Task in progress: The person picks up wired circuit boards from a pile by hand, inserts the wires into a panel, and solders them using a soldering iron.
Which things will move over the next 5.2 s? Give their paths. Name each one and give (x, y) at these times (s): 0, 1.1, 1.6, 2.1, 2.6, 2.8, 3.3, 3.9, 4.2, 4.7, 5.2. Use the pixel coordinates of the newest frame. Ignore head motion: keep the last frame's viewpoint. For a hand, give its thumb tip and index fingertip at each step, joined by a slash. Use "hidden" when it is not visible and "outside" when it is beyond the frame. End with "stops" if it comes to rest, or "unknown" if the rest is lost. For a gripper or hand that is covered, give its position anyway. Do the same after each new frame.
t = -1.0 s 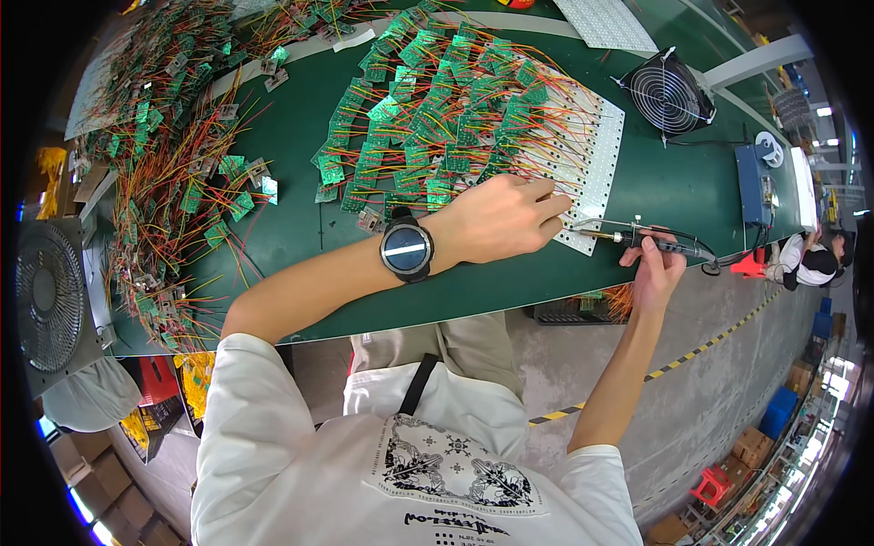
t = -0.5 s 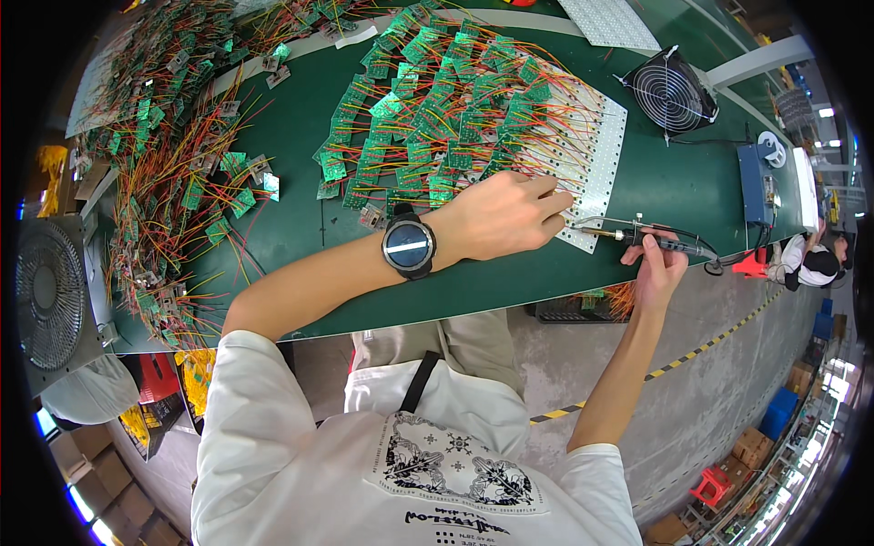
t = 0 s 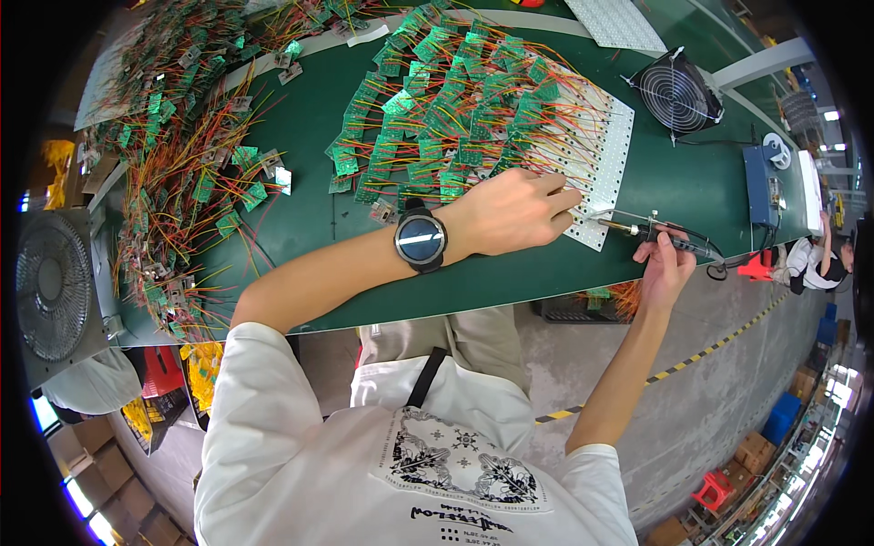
small green wired circuit board: hidden hidden (276, 238) (270, 251) (276, 260) (311, 248) (527, 261) hidden hidden hidden hidden
left hand: (544, 226)/(551, 213) (292, 233)/(298, 209) (282, 235)/(262, 226) (276, 252)/(264, 234) (266, 252)/(277, 242) (305, 237)/(308, 222) (537, 233)/(497, 112) (550, 241)/(555, 232) (571, 249)/(569, 238) (549, 239)/(547, 230) (547, 241)/(546, 232)

